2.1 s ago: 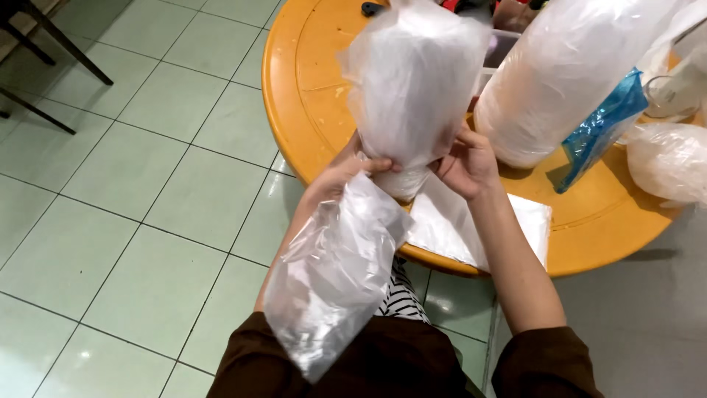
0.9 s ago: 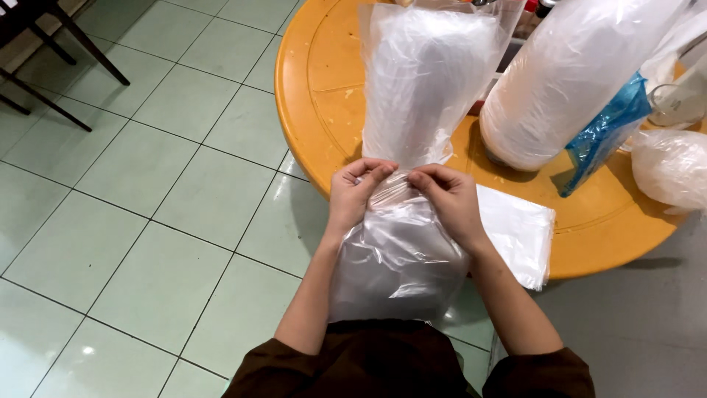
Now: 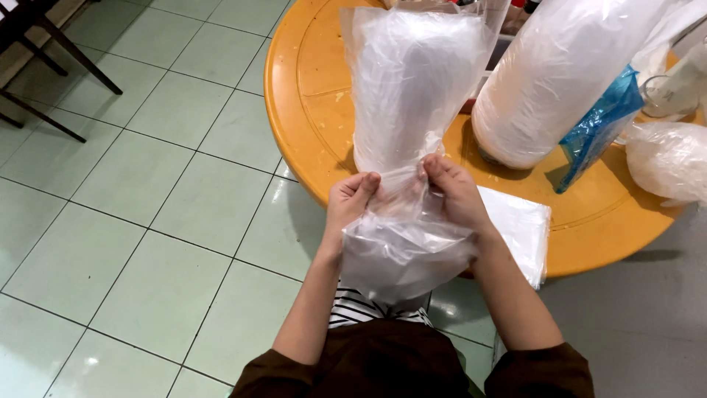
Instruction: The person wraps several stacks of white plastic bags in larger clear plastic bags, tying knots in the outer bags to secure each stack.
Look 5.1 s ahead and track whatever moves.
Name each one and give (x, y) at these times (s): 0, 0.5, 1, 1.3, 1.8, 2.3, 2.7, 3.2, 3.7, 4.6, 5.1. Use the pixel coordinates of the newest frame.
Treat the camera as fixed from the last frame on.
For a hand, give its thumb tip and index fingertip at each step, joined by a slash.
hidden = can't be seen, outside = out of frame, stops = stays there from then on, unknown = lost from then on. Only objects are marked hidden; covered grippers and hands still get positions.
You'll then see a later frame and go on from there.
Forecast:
bunch of clear plastic bags: (402, 245) (359, 165) (339, 233) (342, 193) (382, 170) (392, 153) (398, 153) (387, 142) (355, 213) (355, 218) (370, 200)
left hand: (376, 173)/(376, 198) (348, 15)/outside (373, 147)/(361, 117) (371, 104)/(364, 103) (386, 86)/(386, 57) (392, 32)/(389, 35) (397, 59)/(387, 90) (369, 47)/(374, 70) (379, 168)/(370, 123) (384, 154)/(382, 144) (374, 112)/(365, 103)
right hand: (428, 157)/(418, 169) (502, 21)/(477, 17) (434, 116)/(422, 122) (419, 121)/(412, 114) (397, 78)/(393, 88) (405, 49)/(409, 60) (447, 21)/(443, 36) (504, 33)/(494, 21) (435, 77)/(444, 49) (429, 156)/(410, 96) (404, 108)/(400, 111)

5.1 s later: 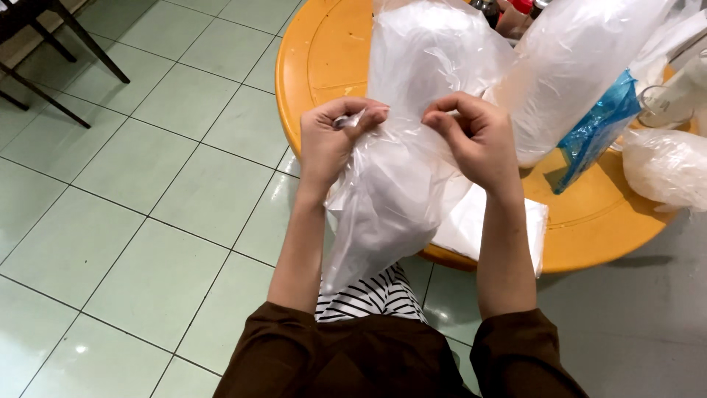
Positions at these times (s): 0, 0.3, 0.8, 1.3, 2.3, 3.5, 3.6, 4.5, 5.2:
bunch of clear plastic bags: (384, 199) (384, 200) (386, 173) (357, 230) (373, 186) (380, 187) (384, 189) (353, 182) (331, 231)
left hand: (394, 113)/(386, 104) (390, 123)/(391, 142) (332, 26)/(377, 27) (385, 135)/(374, 106) (399, 120)/(391, 98) (381, 100)/(376, 88) (381, 96)/(376, 97) (296, 56)/(332, 67) (394, 154)/(369, 107)
right hand: (424, 110)/(419, 113) (430, 111)/(429, 119) (516, 92)/(504, 95) (457, 92)/(432, 104) (397, 131)/(398, 134) (414, 123)/(411, 134) (415, 116)/(412, 126) (431, 173)/(424, 169) (440, 104)/(426, 127)

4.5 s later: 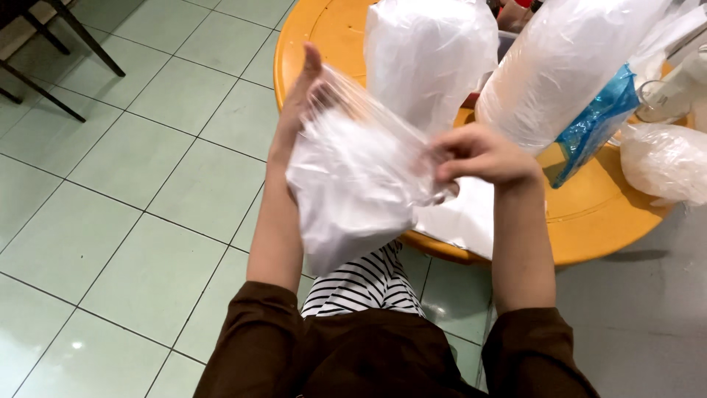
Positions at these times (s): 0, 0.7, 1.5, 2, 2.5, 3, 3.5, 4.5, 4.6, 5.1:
bunch of clear plastic bags: (353, 182) (331, 230) (334, 216) (347, 215) (317, 235) (341, 221) (341, 228) (362, 209) (366, 201) (384, 179)
left hand: (297, 54)/(333, 65) (395, 154)/(369, 106) (354, 103)/(355, 100) (406, 161)/(411, 137) (379, 153)/(375, 189) (354, 105)/(386, 128) (410, 156)/(401, 151) (395, 114)/(373, 154) (365, 92)/(365, 128) (367, 40)/(387, 19)
right hand: (433, 174)/(425, 170) (441, 103)/(427, 126) (390, 169)/(404, 142) (410, 137)/(410, 136) outside/(696, 80) (355, 310)/(363, 311) (432, 163)/(436, 87) (462, 91)/(446, 117) (460, 103)/(437, 121) outside/(516, 26)

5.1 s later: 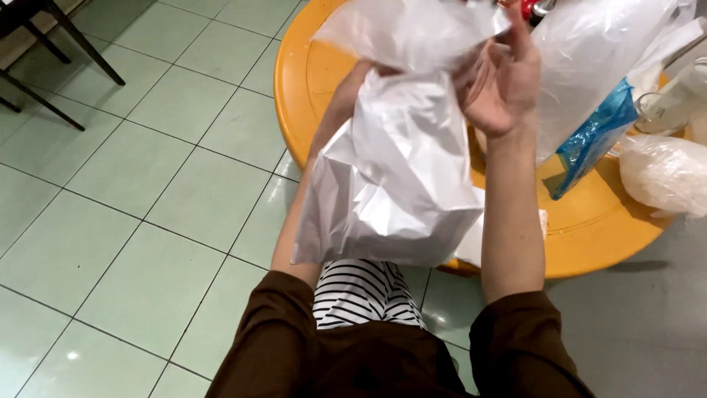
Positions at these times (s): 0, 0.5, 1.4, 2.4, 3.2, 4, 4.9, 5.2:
bunch of clear plastic bags: (387, 182) (354, 230) (377, 211) (401, 203) (401, 211) (390, 176) (348, 239) (344, 225)
left hand: (370, 47)/(389, 27) (390, 157)/(372, 105) (382, 129)/(383, 130) (395, 137)/(383, 164) (386, 115)/(379, 154) (386, 56)/(399, 51) (370, 167)/(363, 136) (360, 166)/(363, 158)
right hand: (516, 5)/(514, 33) (444, 117)/(431, 130) (398, 176)/(396, 173) (420, 103)/(413, 112) (441, 108)/(434, 115) (485, 63)/(472, 78) (451, 127)/(491, 100) (392, 207)/(378, 202)

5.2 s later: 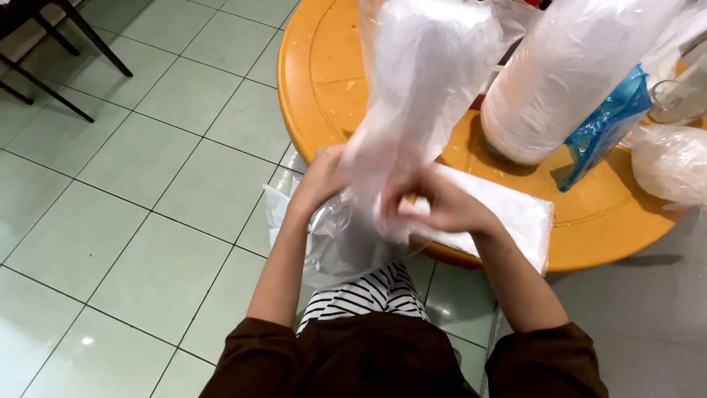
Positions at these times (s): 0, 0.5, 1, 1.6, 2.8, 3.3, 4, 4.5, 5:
bunch of clear plastic bags: (345, 234) (372, 236) (378, 228) (397, 195) (363, 212) (362, 194) (386, 205) (384, 217) (385, 214)
left hand: (362, 171)/(365, 163) (383, 156)/(375, 124) (394, 153)/(390, 162) (356, 20)/(406, 39) (382, 149)/(357, 110) (412, 144)/(406, 113) (404, 125)/(366, 148) (418, 149)/(408, 143) (413, 136)/(406, 130)
right hand: (392, 220)/(378, 213) (387, 162)/(385, 155) (428, 122)/(420, 136) (546, 64)/(522, 69) (443, 138)/(464, 108) (393, 139)/(397, 146) (428, 109)/(421, 119) (409, 121)/(406, 124) (409, 131)/(411, 137)

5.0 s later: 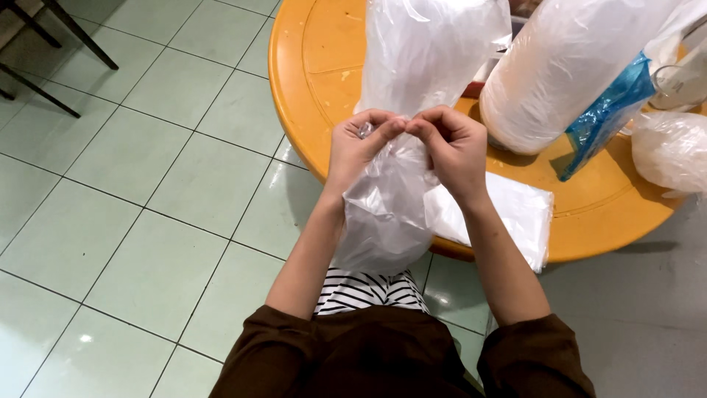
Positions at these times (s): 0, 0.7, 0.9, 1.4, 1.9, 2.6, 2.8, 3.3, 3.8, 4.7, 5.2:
bunch of clear plastic bags: (384, 205) (389, 206) (401, 183) (362, 223) (350, 225) (330, 213) (338, 208) (377, 189) (380, 203) (406, 320) (404, 323)
left hand: (412, 123)/(404, 118) (367, 103)/(382, 130) (351, 88)/(349, 131) (387, 76)/(381, 40) (353, 139)/(349, 124) (334, 131)/(349, 143) (323, 136)/(373, 149) (383, 119)/(379, 113) (378, 129)/(365, 165) outside outside/(284, 397)
right hand: (408, 119)/(409, 125) (420, 195)/(407, 172) (527, 107)/(472, 96) (446, 84)/(427, 73) (453, 110)/(470, 92) (427, 230)/(425, 227) (433, 120)/(443, 120) (421, 146)/(425, 133) (455, 129)/(444, 138) outside outside

